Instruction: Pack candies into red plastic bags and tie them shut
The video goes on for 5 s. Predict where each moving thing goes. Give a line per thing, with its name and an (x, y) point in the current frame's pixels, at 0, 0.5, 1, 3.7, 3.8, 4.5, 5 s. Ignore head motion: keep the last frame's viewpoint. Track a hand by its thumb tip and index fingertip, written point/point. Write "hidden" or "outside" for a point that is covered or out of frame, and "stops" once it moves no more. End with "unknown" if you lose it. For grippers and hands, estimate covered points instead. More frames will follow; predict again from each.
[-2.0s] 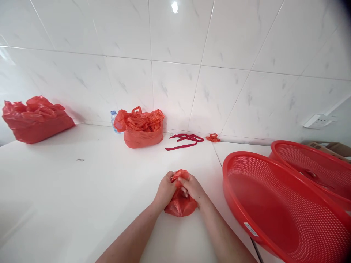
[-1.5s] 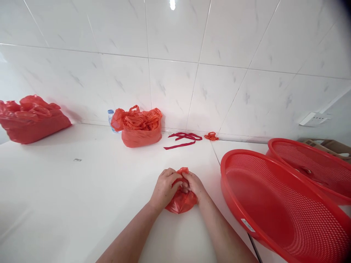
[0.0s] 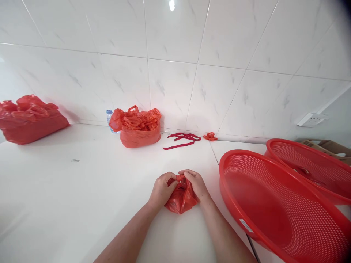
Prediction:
small red plastic bag: (182, 197) (186, 183) (185, 181) hidden hidden hidden hidden
left hand: (175, 183)/(178, 183) (173, 182)/(176, 188) (172, 179)/(172, 184) (125, 126)/(124, 117) (135, 121)/(135, 113) unknown
right hand: (184, 175)/(181, 173) (198, 169)/(197, 166) (201, 168)/(201, 165) unknown

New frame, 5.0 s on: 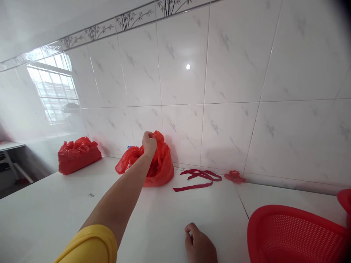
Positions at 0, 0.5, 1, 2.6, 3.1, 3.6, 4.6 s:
small red plastic bag: (158, 140) (162, 142) (171, 140) (193, 180) (219, 191) (210, 198) (189, 215)
large orange-red bag stuffed with plastic bags: (152, 167) (154, 166) (164, 168) (168, 169) (163, 163) (145, 163) (145, 163)
left hand: (154, 140)/(155, 135) (160, 136)/(161, 134) (171, 135)/(172, 133) (184, 184)/(183, 161) (178, 171)/(175, 157) unknown
right hand: (193, 235)/(187, 235) (193, 235)/(187, 235) (191, 234)/(187, 235) (205, 190)/(198, 192) (235, 205)/(228, 212) unknown

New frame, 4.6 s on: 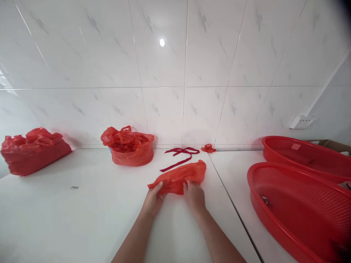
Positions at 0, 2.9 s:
small red plastic bag: (179, 179) (182, 198)

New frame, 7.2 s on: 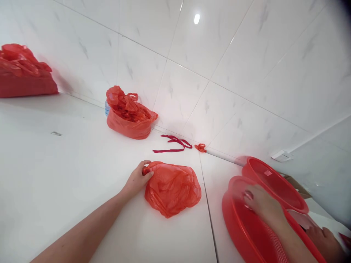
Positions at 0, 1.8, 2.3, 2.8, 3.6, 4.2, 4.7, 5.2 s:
small red plastic bag: (172, 188) (173, 186) (171, 186) (172, 186) (179, 181) (179, 174) (175, 175) (171, 174)
red and white wrapped candy: hidden hidden (199, 188) (175, 179) hidden hidden hidden hidden
left hand: (153, 171)/(151, 164) (152, 172)/(151, 164) (152, 172)/(151, 164) (152, 172)/(151, 163) (158, 160)/(158, 145) (144, 157)/(139, 139) (165, 163)/(165, 161) (153, 159)/(158, 159)

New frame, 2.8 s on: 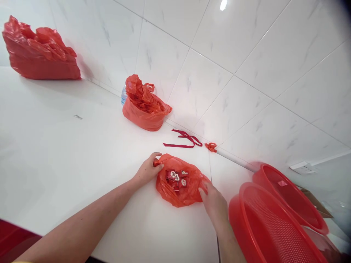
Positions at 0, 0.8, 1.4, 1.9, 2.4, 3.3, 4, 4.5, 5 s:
small red plastic bag: (181, 181) (191, 177) (191, 171) (186, 171) (182, 169) (177, 181) (172, 186) stops
left hand: (163, 164)/(163, 156) (172, 153)/(172, 139) (159, 149)/(154, 130) (177, 158)/(177, 156) (165, 151)/(170, 152) (171, 156)/(169, 162) (175, 159)/(176, 159) (183, 181)/(185, 158) (176, 159)/(183, 160)
right hand: (203, 189)/(202, 185) (219, 191)/(216, 191) (222, 207)/(228, 194) (201, 172)/(197, 167) (203, 172)/(195, 166) (192, 166)/(185, 166) (181, 166)/(175, 161) (182, 164)/(179, 168) (189, 167)/(181, 166)

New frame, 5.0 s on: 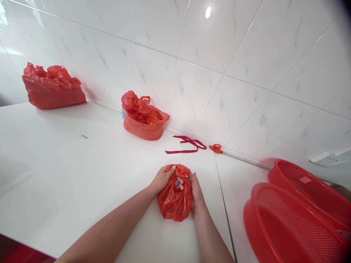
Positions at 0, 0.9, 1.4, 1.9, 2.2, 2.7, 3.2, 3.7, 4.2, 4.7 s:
small red plastic bag: (176, 196) (175, 200) (187, 190) (188, 194) stops
left hand: (177, 166)/(184, 167) (184, 179)/(182, 178) (184, 182)/(180, 184) (169, 170)/(166, 158) (165, 184)/(164, 168) (125, 213)/(127, 186) (63, 249)/(69, 225) (57, 242)/(55, 211) outside (115, 232)/(114, 204)
right hand: (191, 173)/(183, 173) (183, 179)/(181, 173) (200, 174)/(197, 172) (202, 175)/(198, 172) (202, 174)/(199, 172) (202, 177)/(199, 174) (201, 178)/(198, 177) (201, 179)/(198, 178) (200, 178)/(198, 178) (199, 177)/(197, 175)

